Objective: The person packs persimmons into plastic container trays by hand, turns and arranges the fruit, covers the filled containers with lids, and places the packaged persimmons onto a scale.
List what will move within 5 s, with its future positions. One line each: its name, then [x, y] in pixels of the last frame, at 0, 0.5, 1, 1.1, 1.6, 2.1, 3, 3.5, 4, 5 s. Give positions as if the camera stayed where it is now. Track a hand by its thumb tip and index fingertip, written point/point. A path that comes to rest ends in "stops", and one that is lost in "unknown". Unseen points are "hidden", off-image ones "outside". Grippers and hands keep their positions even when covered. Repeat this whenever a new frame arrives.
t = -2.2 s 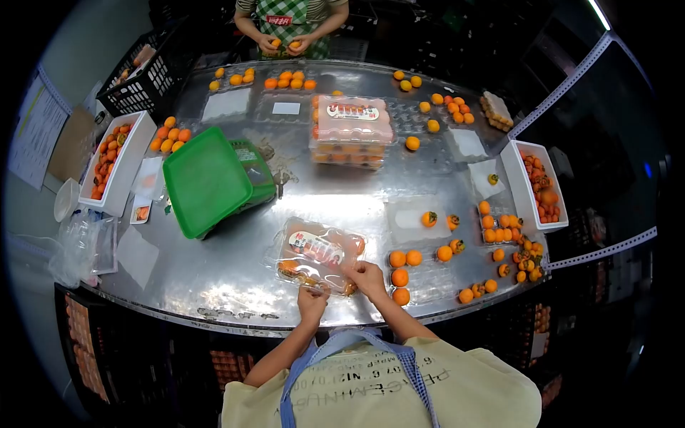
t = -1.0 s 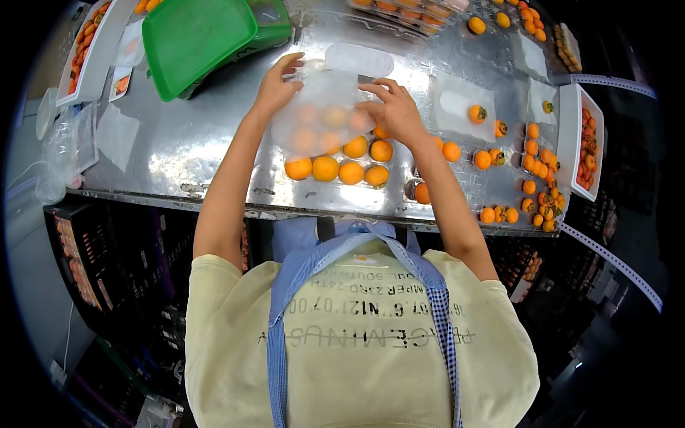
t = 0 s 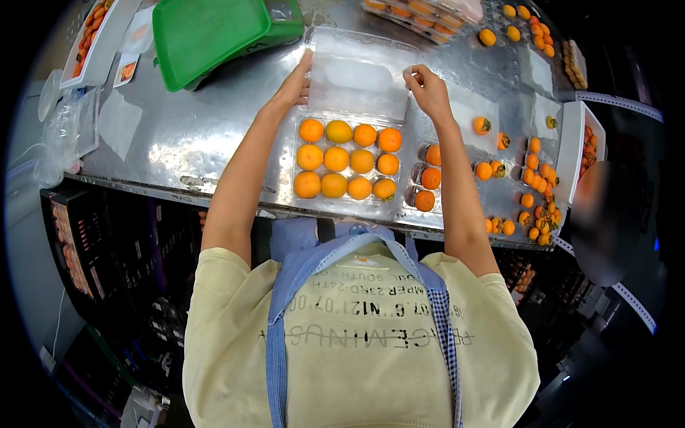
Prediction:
greenish-yellow persimmon: [338, 132] [341, 128] [347, 135] [350, 128] [364, 77] [366, 83] stops
orange persimmon: [307, 184] [307, 184] [307, 184] [307, 184] [307, 184] [307, 184] [385, 211] [447, 232] [446, 217] [441, 211]
left hand: [309, 52]/[312, 69] [326, 82]/[310, 70] [324, 81]/[307, 71] [327, 83]/[309, 72] [330, 82]/[314, 77] [288, 142]/[283, 133] [395, 233]/[387, 191] [451, 248]/[460, 225] [447, 235]/[459, 214] [446, 231]/[450, 203]
right hand: [405, 76]/[409, 73] [336, 145]/[329, 121] [342, 147]/[332, 123] [345, 144]/[338, 111] [354, 86]/[366, 63] [446, 164]/[449, 154] [455, 209]/[458, 197] [453, 250]/[454, 218] [463, 224]/[455, 200] [454, 220]/[449, 194]

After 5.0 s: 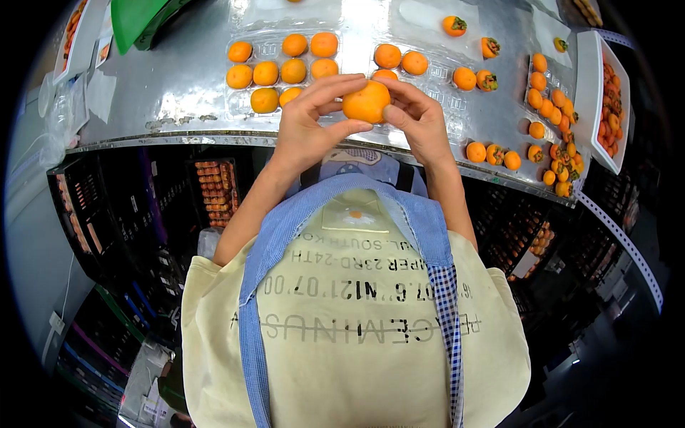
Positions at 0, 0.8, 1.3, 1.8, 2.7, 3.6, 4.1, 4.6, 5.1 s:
orange persimmon: [366, 102] [361, 97] [368, 96] [352, 102] [360, 110] [347, 107] [353, 114] [363, 109] [356, 106]
left hand: [367, 125]/[365, 83] [356, 109]/[359, 72] [352, 107]/[361, 76] [351, 107]/[358, 78] [361, 130]/[362, 87] [321, 80]/[360, 85] [317, 81]/[357, 86] [352, 114]/[366, 89] [347, 96]/[363, 85]
right hand: [382, 111]/[377, 79] [360, 122]/[373, 82] [368, 117]/[380, 78] [363, 129]/[369, 93] [374, 109]/[372, 95] [363, 127]/[367, 96] [351, 139]/[353, 93] [358, 131]/[368, 86] [352, 128]/[363, 86]

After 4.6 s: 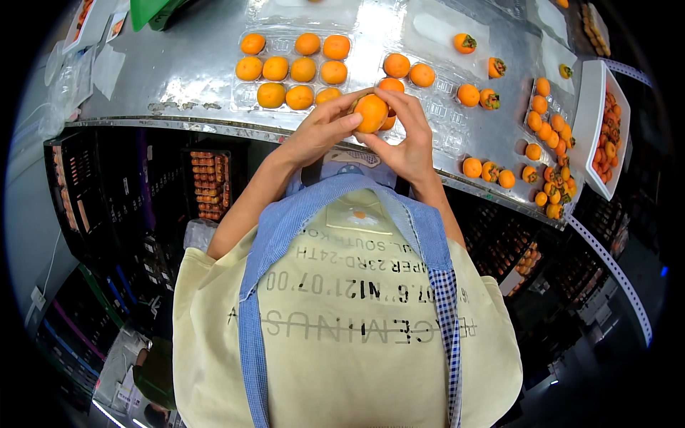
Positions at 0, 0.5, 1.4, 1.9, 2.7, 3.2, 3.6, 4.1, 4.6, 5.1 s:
orange persimmon: [369, 113] [363, 110] [345, 108] [358, 116] [389, 104] [565, 116] [556, 99] [556, 114] [549, 114] [549, 114]
left hand: [360, 116]/[375, 95] [357, 98]/[372, 90] [335, 80]/[367, 98] [332, 85]/[376, 104] [383, 110]/[385, 80] [409, 120]/[412, 111] [415, 122]/[417, 115] [420, 128]/[421, 121] [402, 132]/[403, 123] [298, 117]/[298, 110]
right hand: [362, 134]/[378, 92] [357, 130]/[373, 91] [352, 133]/[363, 91] [382, 112]/[381, 95] [384, 125]/[407, 91] [557, 115]/[567, 114] [551, 105]/[557, 90] [552, 122]/[559, 108] [558, 109]/[564, 98] [341, 105]/[331, 86]

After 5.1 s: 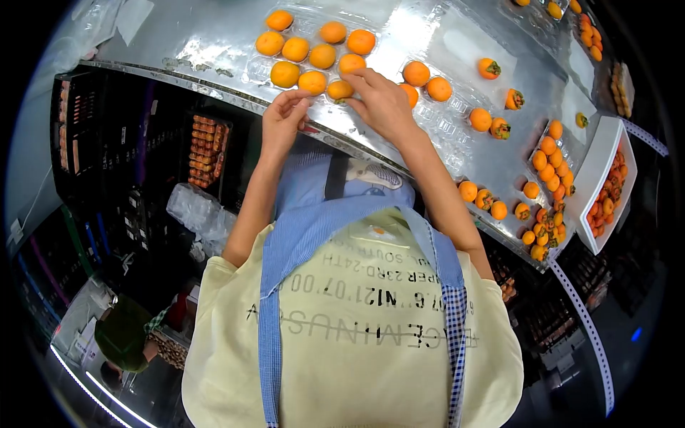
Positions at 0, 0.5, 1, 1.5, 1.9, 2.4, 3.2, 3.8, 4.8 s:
yellow-orange persimmon: [340, 90] [333, 82] [343, 77] [352, 77] [353, 85] [348, 87] [394, 112] [346, 107] hidden
yellow-orange persimmon: [285, 74] [285, 74] [285, 74] [285, 74] [285, 74] [285, 74] [286, 75] [284, 71] [376, 101]
left hand: [307, 101]/[309, 94] [315, 83]/[329, 67] [328, 89]/[336, 50] [314, 65]/[330, 44] [323, 72]/[336, 56] [324, 77]/[333, 65] [293, 75]/[272, 59] [291, 74]/[270, 54] [363, 88]/[370, 85]
right hand: [352, 99]/[347, 78] [338, 94]/[330, 66] [329, 97]/[341, 54] [348, 87]/[350, 59] [376, 80]/[334, 75] [348, 94]/[341, 71] [378, 123]/[398, 97] [336, 121]/[346, 91] [376, 117]/[401, 80]

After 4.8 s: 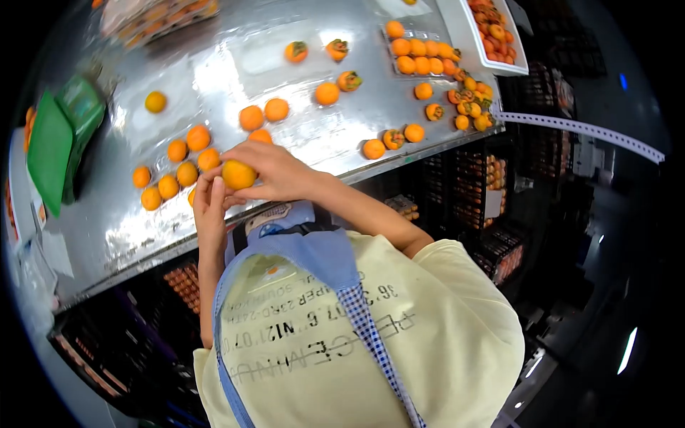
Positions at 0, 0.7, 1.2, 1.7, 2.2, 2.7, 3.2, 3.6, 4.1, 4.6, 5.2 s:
yellow-orange persimmon: [239, 173] [489, 112] hidden hidden hidden hidden hidden hidden hidden hidden hidden
deep orange persimmon: [198, 137] [198, 137] [198, 137] [198, 139] [192, 137] [189, 175] [195, 182] [190, 193] [203, 187] [205, 189] [214, 183]
left hand: [219, 179]/[223, 169] [239, 185]/[239, 178] [211, 202]/[210, 194] [180, 214]/[181, 207] [177, 192]/[182, 180] [178, 199]/[172, 164] [181, 202]/[182, 169] [200, 206]/[169, 179] [208, 203]/[190, 182] [208, 202]/[183, 179] [197, 191]/[208, 170]
right hand: [242, 191]/[229, 153] [484, 106]/[492, 115] [425, 88]/[435, 79] [198, 145]/[188, 126] [189, 156]/[178, 128] [181, 200]/[164, 174] [186, 174]/[174, 170] [197, 177]/[188, 162] [194, 201]/[191, 179] [205, 192]/[200, 177] [221, 204]/[198, 173]

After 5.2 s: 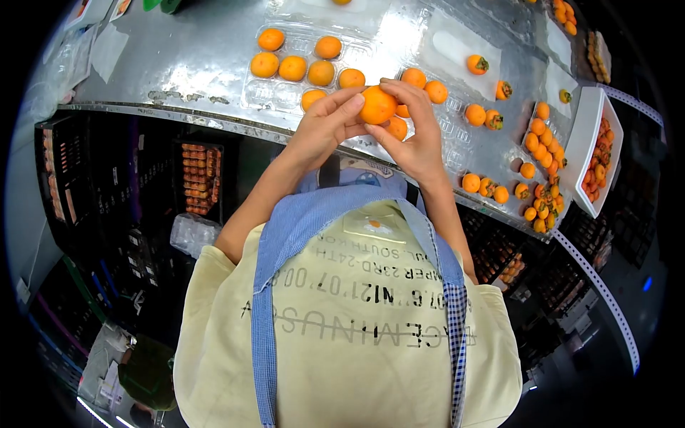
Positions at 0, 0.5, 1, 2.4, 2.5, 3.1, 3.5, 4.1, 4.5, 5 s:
deep orange persimmon: [376, 105] [462, 107] [458, 103] stops
yellow-orange persimmon: [264, 64] [264, 64] [264, 64] [232, 60] [251, 66] [356, 102] [356, 105] stops
left hand: [359, 98]/[372, 90] [371, 110]/[377, 102] [359, 104]/[363, 97] [211, 58]/[238, 43] [220, 59]/[259, 41] [361, 124]/[359, 74] [371, 131]/[366, 80] [364, 130]/[365, 82] stops
right hand: [372, 128]/[387, 86] [451, 117]/[469, 98] [455, 113]/[461, 93] [403, 119]/[401, 110] [394, 114]/[392, 104] [355, 120]/[364, 82] [371, 106]/[369, 89] [366, 115]/[370, 90] [367, 115]/[370, 92] [373, 113]/[372, 91]

